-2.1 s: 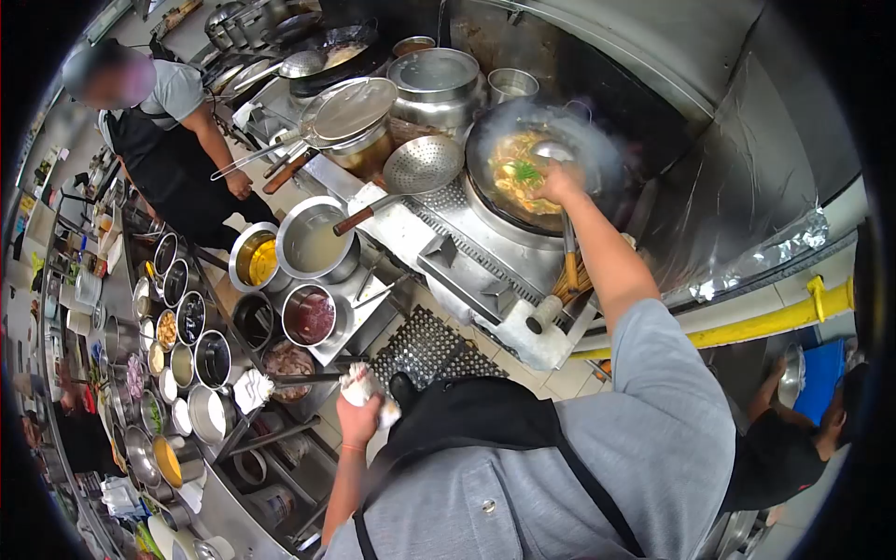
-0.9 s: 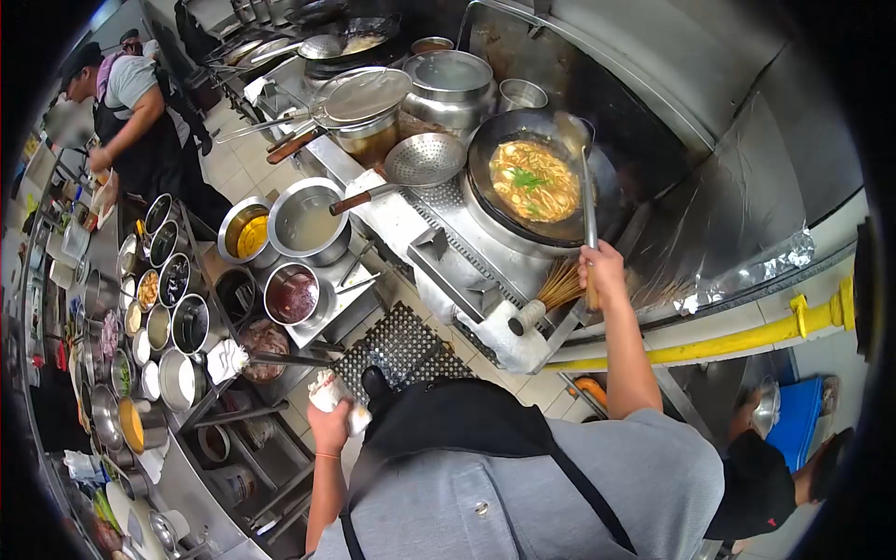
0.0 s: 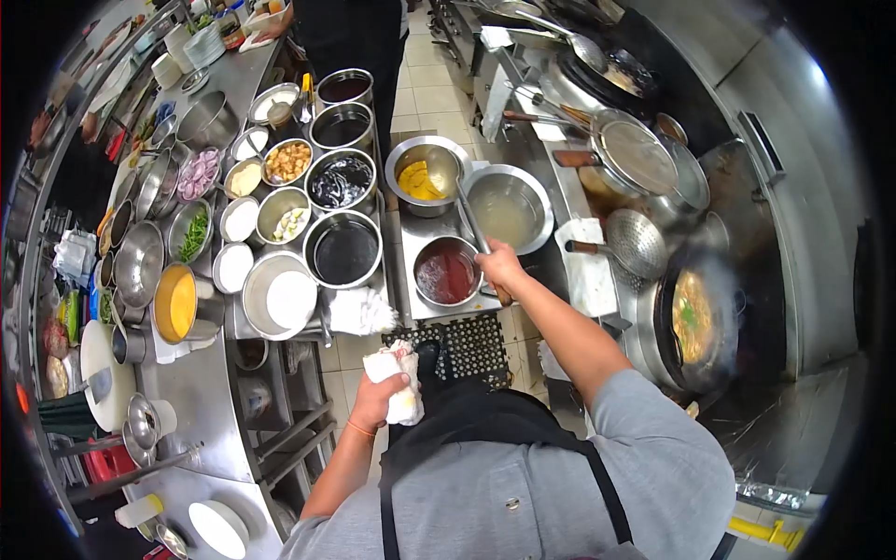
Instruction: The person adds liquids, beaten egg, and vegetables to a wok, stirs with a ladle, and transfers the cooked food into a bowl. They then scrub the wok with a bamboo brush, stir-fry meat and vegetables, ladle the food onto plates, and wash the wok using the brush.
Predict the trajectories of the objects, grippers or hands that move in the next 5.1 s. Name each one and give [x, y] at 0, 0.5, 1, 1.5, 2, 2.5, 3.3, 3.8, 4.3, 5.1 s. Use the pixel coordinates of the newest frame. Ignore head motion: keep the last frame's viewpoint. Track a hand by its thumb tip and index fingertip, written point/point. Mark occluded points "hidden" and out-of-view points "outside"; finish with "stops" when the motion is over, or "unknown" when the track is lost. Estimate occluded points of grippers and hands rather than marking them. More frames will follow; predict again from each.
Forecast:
black wok: [696, 319] [696, 319] [696, 319] [696, 319] [696, 319] [698, 322] [695, 323] [696, 324] [696, 322] [416, 441]
long steel ladle with wooden grip: [469, 220] [457, 207] [572, 258] [725, 374] [717, 385] [717, 353] [714, 357] [714, 345] [704, 375] [549, 509]
white cloth: [398, 381] [358, 333] [454, 363] [563, 409] [571, 410] [682, 347] [673, 340] [676, 339] [678, 347] outside
left hand: [406, 376]/[406, 355] [362, 329]/[369, 310] [462, 355]/[478, 342] [569, 418]/[569, 399] [572, 418]/[570, 411] [692, 341]/[692, 347] [683, 335]/[684, 339] [686, 335]/[687, 337] [687, 345]/[689, 349] outside
right hand: [478, 255]/[477, 241] [460, 237]/[463, 232] [605, 306]/[590, 299] [714, 411]/[714, 401] [701, 440]/[712, 427] [705, 392]/[714, 384] [709, 403]/[711, 395] [712, 389]/[717, 376] [705, 406]/[700, 398] [611, 538]/[583, 524]

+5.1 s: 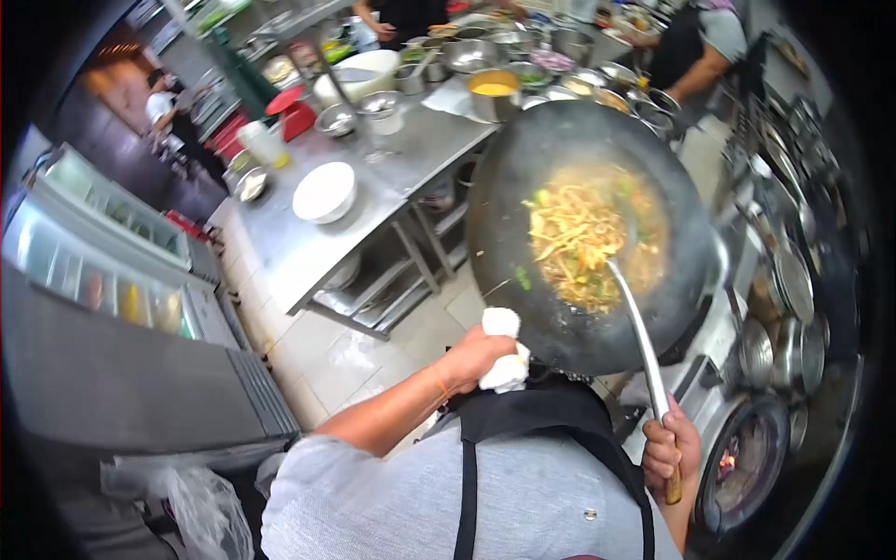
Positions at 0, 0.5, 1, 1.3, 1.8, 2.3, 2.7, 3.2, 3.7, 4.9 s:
black wok: [591, 235] [280, 206] [229, 173] [230, 166] [240, 164] [237, 164] [244, 162] [243, 154] [242, 155] [246, 148]
long steel ladle with wooden grip: [643, 343] [341, 210] [302, 163] [317, 163] [294, 149] [310, 159] [286, 135] [313, 156] [312, 160] [284, 156]
white cloth: [504, 350] [300, 316] [263, 235] [268, 220] [275, 221] [273, 217] [277, 220] [274, 214] stops
left hand: [515, 347]/[520, 344] [298, 308]/[303, 302] [260, 228]/[259, 227] [264, 213]/[265, 212] [271, 215]/[274, 212] [271, 211]/[271, 208] [274, 214]/[274, 212] [272, 207]/[271, 206] [267, 211]/[266, 211] [266, 206]/[269, 204]
right hand: [670, 416]/[657, 380] [398, 213]/[378, 211] [328, 170]/[332, 165] [347, 190]/[346, 167] [336, 169]/[326, 146] [360, 171]/[346, 148] [328, 148]/[314, 130] [362, 170]/[342, 145] [378, 163]/[347, 151] [335, 176]/[317, 155]

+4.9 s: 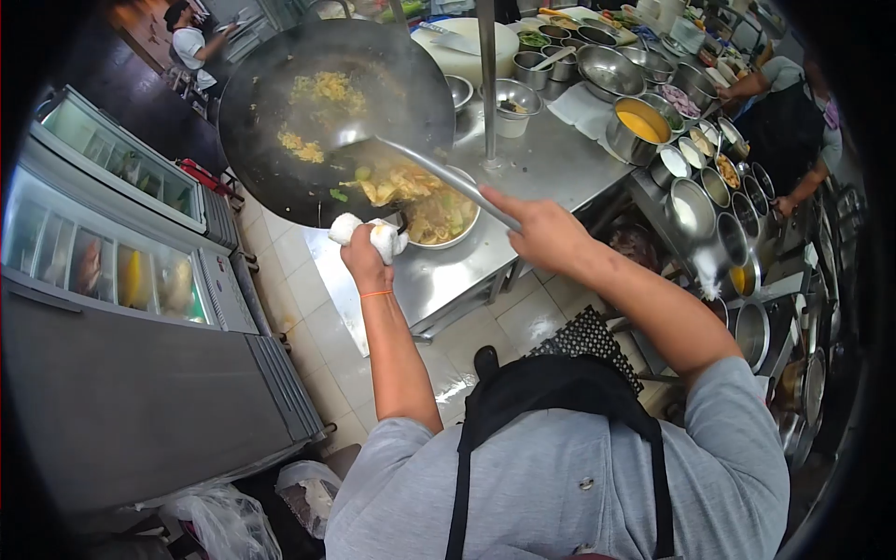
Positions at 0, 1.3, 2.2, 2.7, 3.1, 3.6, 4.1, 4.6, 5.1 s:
black wok: [337, 122] [325, 123] [321, 148] [314, 130] [310, 139] [322, 115] [303, 148] [281, 154] [514, 229]
long steel ladle with wooden grip: [431, 168] [420, 197] [510, 219] [415, 143] [513, 210] [363, 164] [532, 208] [496, 238] [616, 332]
white cloth: [372, 235] [363, 241] [361, 249] [346, 242] [344, 246] [349, 239] [326, 256] [313, 263] [480, 448]
left hand: [366, 223]/[369, 219] [357, 229]/[363, 225] [358, 236]/[363, 232] [341, 230]/[347, 225] [340, 237]/[344, 232] [344, 227]/[354, 220] [322, 245]/[328, 240] [305, 250]/[313, 245] [481, 438]/[492, 424]
right hand: [520, 233]/[490, 185] [533, 255]/[491, 220] [611, 279]/[574, 245] [510, 192]/[467, 156] [625, 269]/[587, 234] [463, 216]/[428, 185] [659, 276]/[621, 235] [591, 312]/[565, 268] [665, 424]/[680, 400]

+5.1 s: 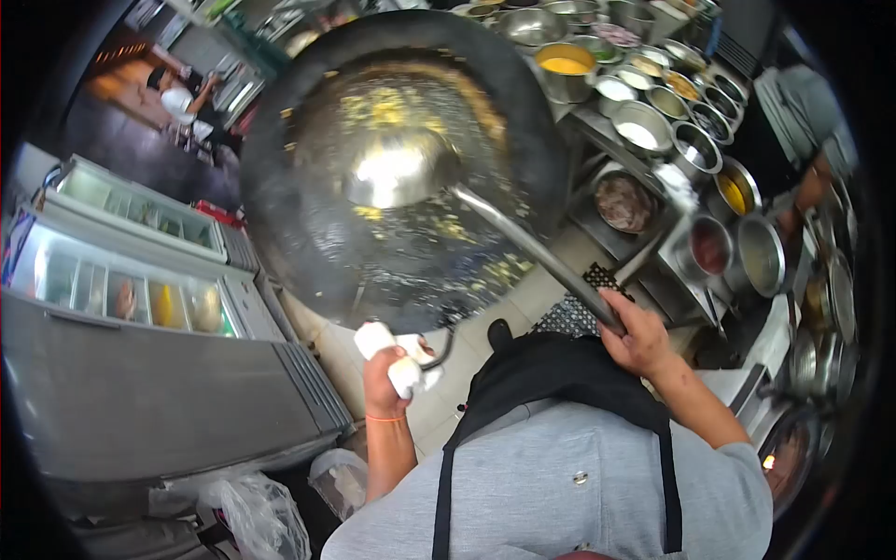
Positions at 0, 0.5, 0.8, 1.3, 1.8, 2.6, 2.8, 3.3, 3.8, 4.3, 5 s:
black wok: [403, 171] [766, 356] [781, 444] [783, 463] stops
long steel ladle with wooden grip: [501, 227] [772, 416] hidden hidden hidden hidden hidden hidden hidden [827, 453] hidden
white cloth: [399, 360] [700, 392] [768, 415] [794, 421] [792, 426] [702, 409] [714, 393] [778, 336] [817, 322] [814, 403] [832, 420]
bamboo wok brush: hidden [718, 496] [718, 496] [718, 496] [718, 496] [718, 496] [718, 496] [718, 496] [718, 496] [718, 496] [738, 508]
left hand: [396, 348]/[408, 337] [707, 393]/[706, 395] [775, 417]/[771, 422] [798, 426]/[795, 430] [797, 433]/[791, 437] [712, 407]/[712, 416] [723, 394]/[718, 408] [786, 331]/[783, 346] [823, 328]/[814, 341] [821, 404]/[811, 421] [836, 424]/[831, 438]
right hand: [607, 326]/[608, 289] [717, 512]/[733, 501] [788, 502]/[796, 495] unknown

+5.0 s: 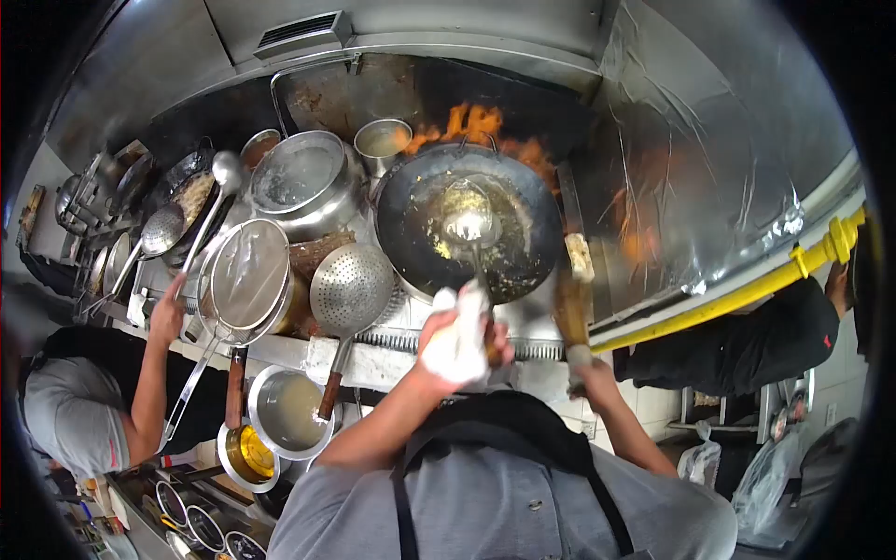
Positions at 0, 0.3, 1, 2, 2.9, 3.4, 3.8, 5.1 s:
long steel ladle with wooden grip: [477, 269] [468, 280] [456, 282] [428, 246] [399, 283] [351, 306] stops
white cloth: [458, 336] [439, 333] [415, 334] [416, 286] [372, 372] [367, 370] [368, 368] [452, 302]
bamboo wok brush: [573, 319] [510, 187] [461, 225] [499, 228] [531, 222] [485, 269] [488, 265] [453, 205]
left hand: [451, 306]/[480, 312] [430, 304]/[463, 309] [404, 311]/[431, 313] [418, 261]/[435, 271] [382, 369]/[382, 352] [375, 363]/[365, 356] [377, 365]/[359, 349] [450, 289]/[455, 297]
right hand: [570, 379]/[568, 362] [538, 233]/[542, 209] [495, 223]/[498, 215] [531, 235]/[534, 221] [558, 224]/[557, 216] [496, 246]/[490, 239] [509, 241]/[501, 235] [484, 224]/[474, 207]

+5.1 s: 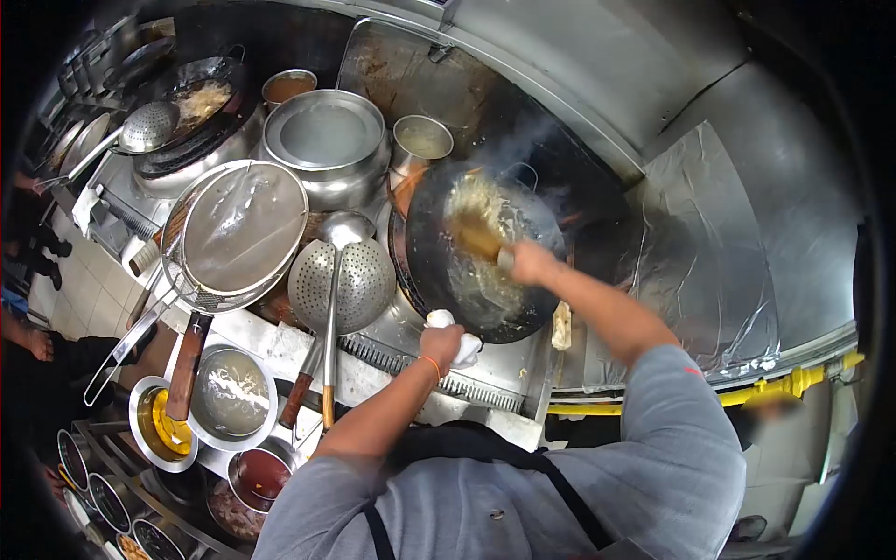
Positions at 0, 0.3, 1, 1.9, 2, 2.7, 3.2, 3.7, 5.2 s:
black wok: [484, 252] [484, 252] [484, 253] [483, 253] [484, 254] [481, 255] [482, 256] [484, 256] [477, 280]
white cloth: [455, 337] [456, 338] [458, 341] [457, 345] [456, 344] [459, 344] [461, 343] [463, 346] [423, 386]
bamboo wok brush: [483, 239] [500, 224] [509, 226] [527, 270] [533, 239] [520, 304] [515, 240] [545, 281] [588, 293]
left hand: [460, 324]/[457, 332] [458, 328]/[458, 336] [461, 327]/[462, 338] [463, 329]/[461, 337] [462, 329]/[462, 337] [463, 328]/[462, 334] [464, 330]/[466, 337] [466, 332]/[466, 341] [435, 372]/[432, 376]
right hand: [512, 272]/[506, 250] [529, 248]/[521, 238] [545, 254]/[537, 249] [560, 295]/[545, 281] [546, 262]/[538, 253] [567, 308]/[540, 296] [556, 268]/[539, 253] [585, 300]/[575, 293] [593, 334]/[598, 323]

